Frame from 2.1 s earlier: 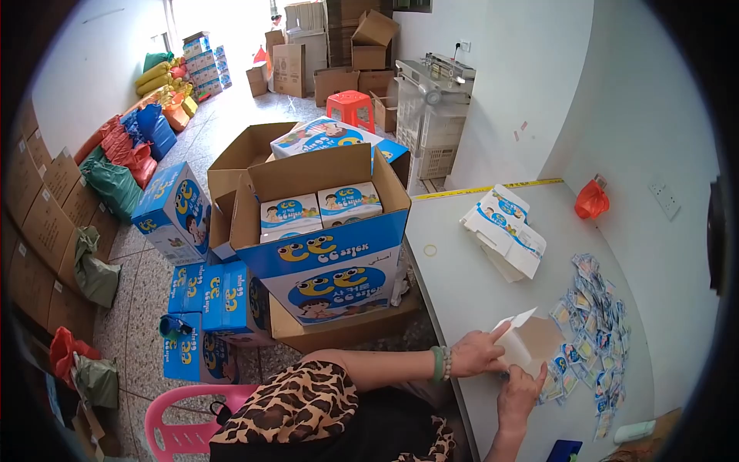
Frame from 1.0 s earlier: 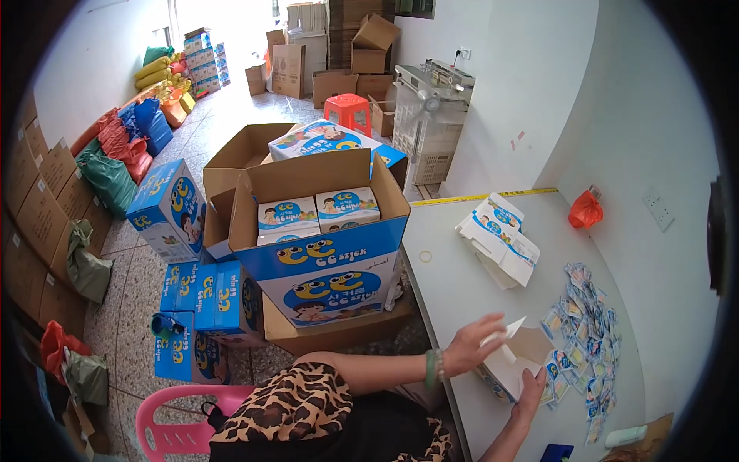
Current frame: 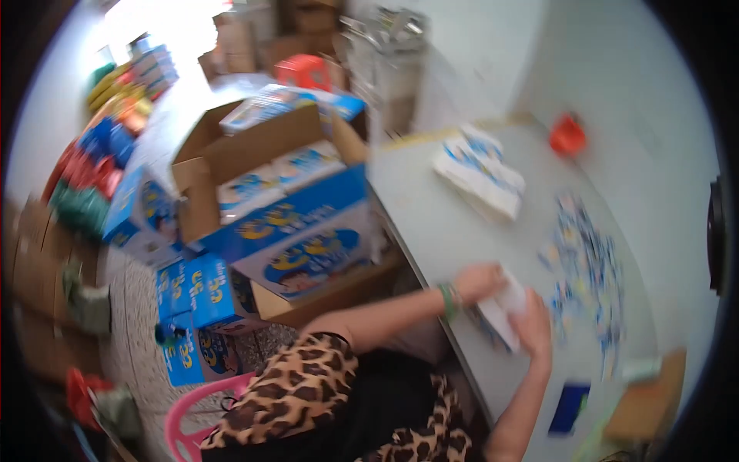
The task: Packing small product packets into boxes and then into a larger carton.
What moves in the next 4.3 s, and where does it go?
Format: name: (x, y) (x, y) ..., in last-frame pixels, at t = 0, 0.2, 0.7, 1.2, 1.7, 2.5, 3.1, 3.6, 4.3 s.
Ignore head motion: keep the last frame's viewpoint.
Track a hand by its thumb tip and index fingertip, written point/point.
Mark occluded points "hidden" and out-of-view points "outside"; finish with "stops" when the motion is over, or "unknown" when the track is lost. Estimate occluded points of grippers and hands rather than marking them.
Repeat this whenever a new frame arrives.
small white and blue display box: (503, 308) (493, 303) (518, 312) (457, 221) (476, 233) stops
stack of candy packets: hidden hidden hidden (532, 309) (496, 321) (468, 312) (489, 319) (480, 314) (477, 310)
blue candy packet: hidden hidden hidden (554, 298) (520, 298) (527, 300) (527, 300) (527, 300) (522, 295)
clear candy packet: hidden hidden hidden (565, 318) (539, 303) (538, 306) (538, 306) (535, 307) hidden
left hand: (505, 283)/(499, 277) (490, 267)/(484, 265) (484, 322)/(501, 270) (409, 242)/(429, 236) (475, 319)/(473, 309) (475, 302)/(481, 300) (495, 313)/(500, 309) (488, 311)/(490, 302) (484, 297)/(489, 297)
right hand: (512, 316)/(527, 289) (509, 311)/(521, 287) (541, 342)/(535, 326) (533, 317)/(551, 305) (508, 334)/(516, 324) (515, 328)/(520, 331) (500, 320)/(501, 326) (536, 320)/(540, 327) (515, 306)/(529, 305)

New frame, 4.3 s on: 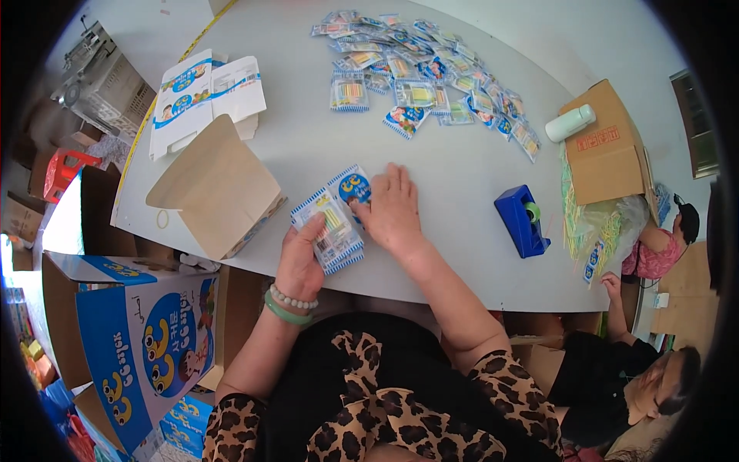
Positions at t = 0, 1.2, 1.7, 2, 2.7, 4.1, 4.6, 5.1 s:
stack of candy packets: (328, 231) (332, 232) (333, 231) (334, 231) (341, 230) (345, 225) (321, 229) (328, 233)
clear candy packet: (349, 92) (349, 92) (349, 92) (349, 92) (349, 92) (370, 221) hidden hidden
blue candy packet: (352, 187) (399, 184) (411, 185) (411, 184) (341, 232) hidden hidden hidden
left hand: (320, 216)/(328, 206) (322, 219)/(329, 209) (324, 218)/(331, 207) (329, 219)/(333, 208) (334, 214)/(338, 208) (345, 210)/(344, 198) (320, 210)/(324, 201) (325, 216)/(328, 203)
right hand: (364, 189)/(379, 175) (401, 200)/(413, 168) (415, 195)/(428, 175) (417, 191)/(427, 176) (386, 208)/(398, 196) (375, 226)/(376, 194) (345, 206)/(338, 175) (377, 154)/(382, 130)

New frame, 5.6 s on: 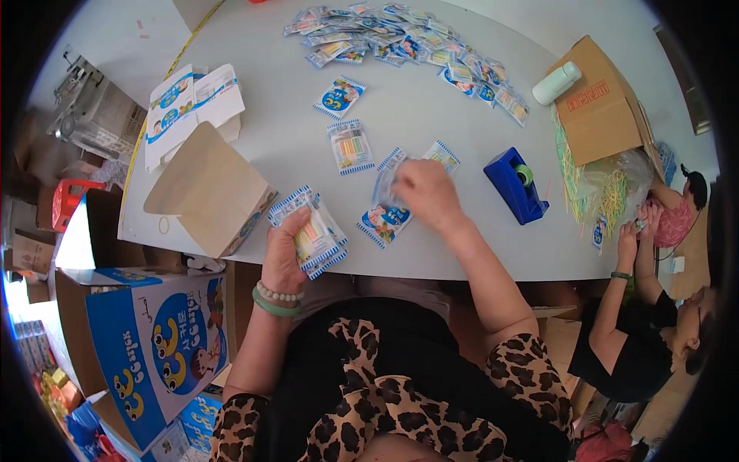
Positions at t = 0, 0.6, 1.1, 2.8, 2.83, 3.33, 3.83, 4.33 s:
stack of candy packets: (309, 231) (313, 230) (320, 226) (322, 217) (325, 216) (307, 224) (309, 230) (312, 234)
blue candy packet: (385, 221) (385, 221) (385, 221) (322, 218) (323, 217) hidden hidden hidden
clear candy packet: (390, 179) (406, 175) (415, 161) hidden hidden hidden hidden hidden
left hand: (305, 211)/(311, 202) (311, 210)/(315, 201) (319, 206)/(320, 198) (310, 199)/(318, 188) (307, 197)/(317, 187) (303, 213)/(307, 213) (288, 225)/(301, 212) (296, 227)/(312, 213)
right hand: (398, 184)/(407, 177) (406, 189)/(412, 165) (411, 176)/(418, 158) (330, 223)/(329, 209) (327, 219)/(326, 205) (323, 210)/(321, 214) (437, 88)/(453, 78) (388, 161)/(396, 132)

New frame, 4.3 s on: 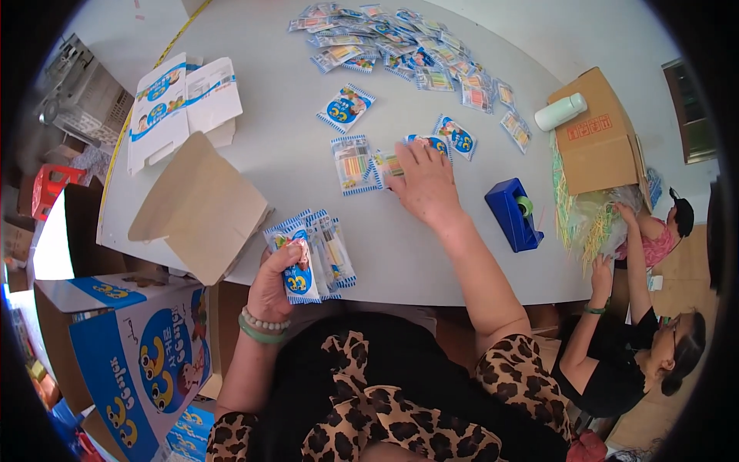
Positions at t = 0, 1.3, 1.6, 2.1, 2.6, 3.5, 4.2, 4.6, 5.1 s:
small white and blue display box: (204, 213) (204, 213) (204, 213) (204, 213) (204, 213) (204, 213) (204, 213) (228, 200) (212, 208)
stack of candy packets: (309, 255) (310, 257) (311, 257) (315, 261) (315, 257) (322, 240) (252, 284) (165, 240) (239, 216)
clear candy packet: (353, 163) (353, 163) (334, 159) (354, 136) (371, 118) hidden hidden hidden hidden
left hand: (294, 248)/(309, 232) (310, 248)/(318, 226) (312, 247)/(320, 231) (324, 234)/(334, 227) (325, 225)/(332, 224) (339, 225)/(328, 196) (253, 276)/(266, 232) (161, 233)/(170, 192) (253, 208)/(218, 187)
right hand: (390, 181)/(401, 150) (342, 178)/(372, 156) (338, 178)/(348, 151) (363, 114)/(357, 103) (372, 124)/(375, 107) (349, 209)/(342, 192) (299, 195)/(286, 167) (287, 215)/(278, 214) (277, 234)/(271, 234)

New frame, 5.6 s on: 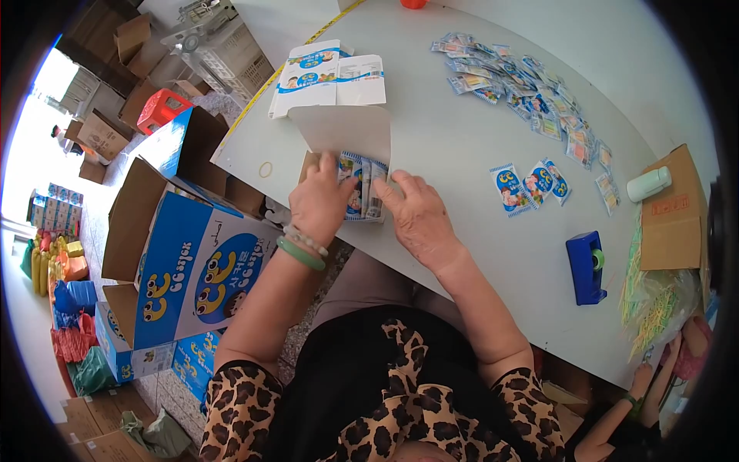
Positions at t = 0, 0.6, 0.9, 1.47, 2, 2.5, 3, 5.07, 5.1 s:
small white and blue display box: (343, 164) (338, 160) (317, 153) stops
stack of candy packets: (360, 187) (344, 181) (327, 173) stops
pile of candy packets: (520, 87) (520, 87) (520, 87) (520, 87) (519, 99) (517, 115) (512, 159) (489, 170) (489, 170)
left hand: (350, 181)/(326, 169) (349, 194)/(349, 169) (384, 233)/(393, 212) (398, 148)/(385, 133) (443, 43)/(434, 32) (523, 54)/(524, 59) (505, 105)/(517, 100) (464, 252)/(467, 249) (465, 251)/(468, 249)
right hand: (400, 206)/(380, 182) (387, 211)/(375, 190) (519, 189)/(535, 170) (609, 192)/(619, 207) (605, 129)/(598, 126) (534, 71)/(531, 64) (526, 118)/(523, 102) (505, 230)/(519, 219) (505, 228)/(519, 219)

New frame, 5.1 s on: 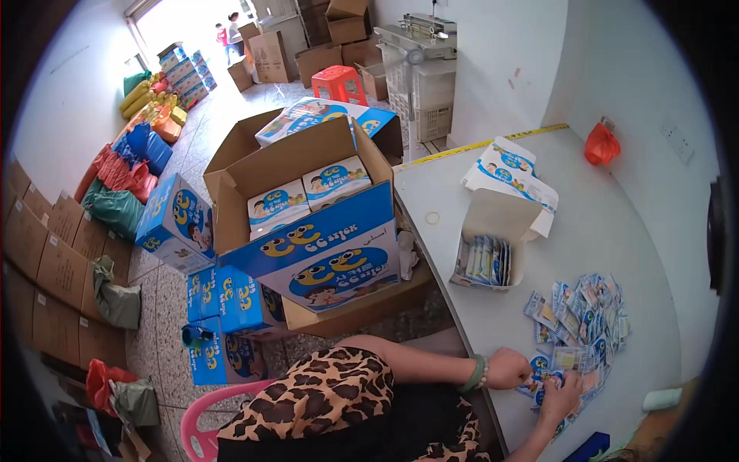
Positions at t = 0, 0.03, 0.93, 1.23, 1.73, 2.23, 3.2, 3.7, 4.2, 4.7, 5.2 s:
small stack of candy packets: (537, 372) (538, 370) (521, 347) (517, 354) (523, 348) (520, 340) (515, 337) (517, 369) (501, 353) (503, 353) (517, 364)
blue candy packet: hidden hidden hidden hidden hidden hidden hidden hidden (552, 417) (551, 423) (533, 401)
left hand: (517, 379)/(520, 379) (518, 379)/(521, 379) (531, 352)/(536, 347) (532, 345)/(532, 349) (536, 342)/(535, 344) (531, 342)/(531, 339) (532, 329)/(530, 332) (505, 365)/(523, 349) (513, 345)/(514, 346) (514, 345)/(515, 346) (524, 354)/(528, 354)
right hand: (551, 382)/(565, 380) (552, 380)/(565, 379) (548, 369)/(557, 368) (538, 369)/(549, 365) (547, 373)/(554, 362) (544, 383)/(552, 369) (543, 380)/(559, 365) (538, 367)/(546, 357) (551, 413)/(560, 404) (556, 421)/(562, 424) (538, 398)/(538, 400)

